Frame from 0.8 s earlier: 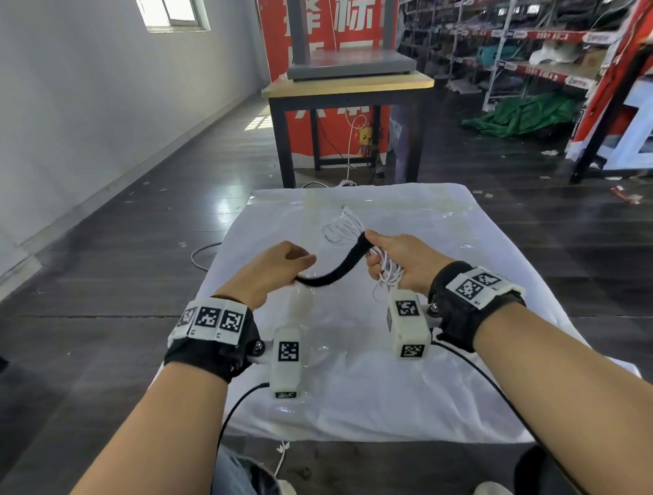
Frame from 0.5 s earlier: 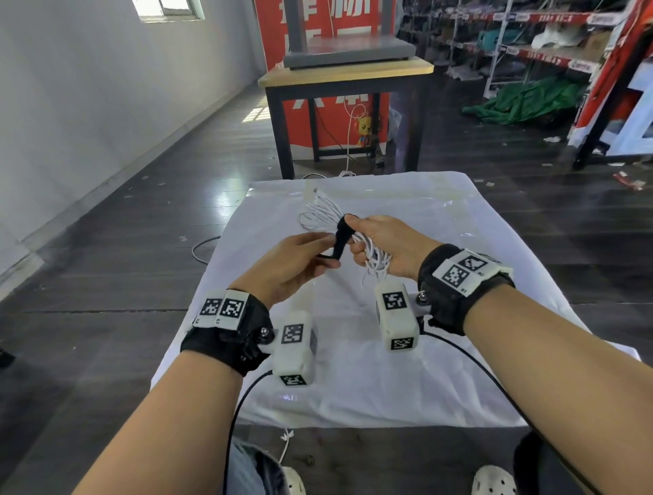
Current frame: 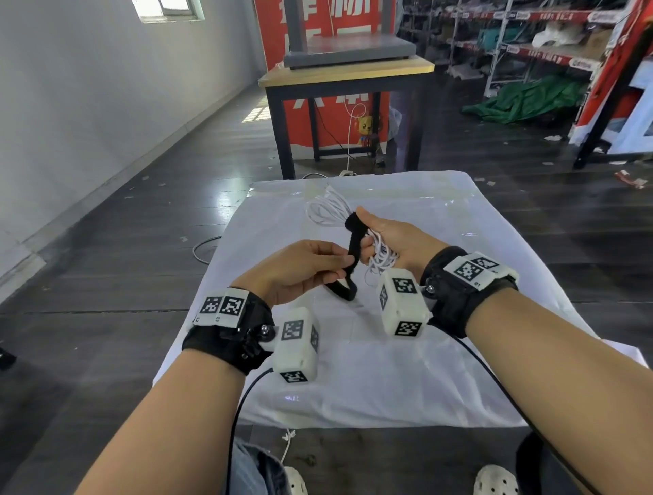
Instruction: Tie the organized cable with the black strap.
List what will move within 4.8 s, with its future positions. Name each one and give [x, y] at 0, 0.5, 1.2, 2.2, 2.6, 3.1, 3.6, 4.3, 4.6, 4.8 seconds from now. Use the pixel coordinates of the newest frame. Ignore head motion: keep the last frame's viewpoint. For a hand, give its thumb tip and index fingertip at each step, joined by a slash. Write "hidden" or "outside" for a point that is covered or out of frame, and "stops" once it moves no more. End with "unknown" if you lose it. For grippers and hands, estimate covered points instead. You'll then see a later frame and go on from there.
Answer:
coiled white cable: [354, 226] [345, 245] [341, 252] [331, 277] [353, 254] [353, 227] [359, 216] [340, 260] [330, 283] [330, 282]
black strap: [353, 253] [338, 251] [333, 258] [320, 248] [326, 229] [334, 234] [336, 230] [342, 257] [321, 265] [326, 269]
left hand: [350, 262]/[352, 262] [337, 254]/[336, 239] [290, 242]/[300, 238] [307, 205]/[315, 212] [309, 196]/[319, 216] [320, 218]/[324, 239] [319, 238]/[332, 249] [290, 254]/[303, 253] [309, 245]/[319, 238] [316, 242]/[326, 237]
right hand: [355, 210]/[359, 232] [339, 229]/[342, 246] [337, 237]/[338, 259] [314, 276]/[339, 289] [345, 249]/[349, 262] [350, 207]/[354, 228] [362, 201]/[365, 220] [337, 252]/[337, 268] [325, 282]/[328, 287] [325, 282]/[324, 282]

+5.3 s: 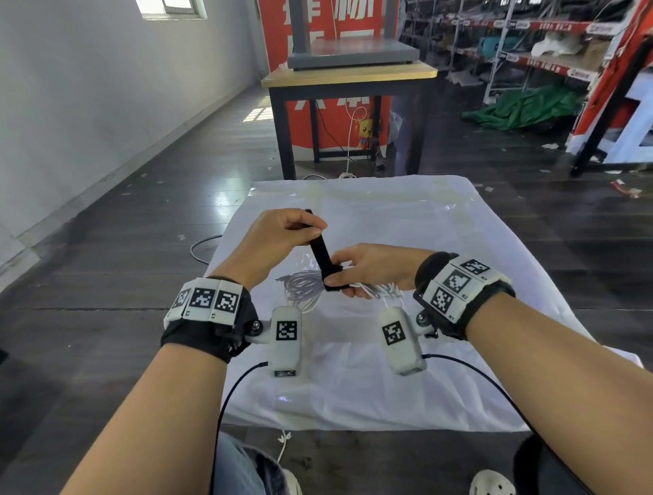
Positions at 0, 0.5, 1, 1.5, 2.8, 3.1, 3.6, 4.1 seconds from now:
coiled white cable: [333, 282] [349, 243] [354, 235] [359, 231] [332, 257] [325, 278] [331, 268] [345, 258]
black strap: [323, 258] [336, 223] [349, 235] [352, 234] [333, 254] [321, 273] [326, 260] [339, 254]
left hand: [317, 229]/[325, 218] [317, 211]/[319, 200] [341, 257]/[346, 247] [341, 246]/[346, 239] [295, 222]/[310, 250] [317, 253]/[320, 262] [331, 242]/[333, 240] [337, 261]/[340, 243]
right hand: [325, 280]/[326, 281] [351, 232]/[346, 249] [350, 224]/[360, 241] [357, 221]/[361, 239] [331, 246]/[331, 254] [314, 271]/[321, 265] [323, 264]/[326, 271] [340, 232]/[337, 263]

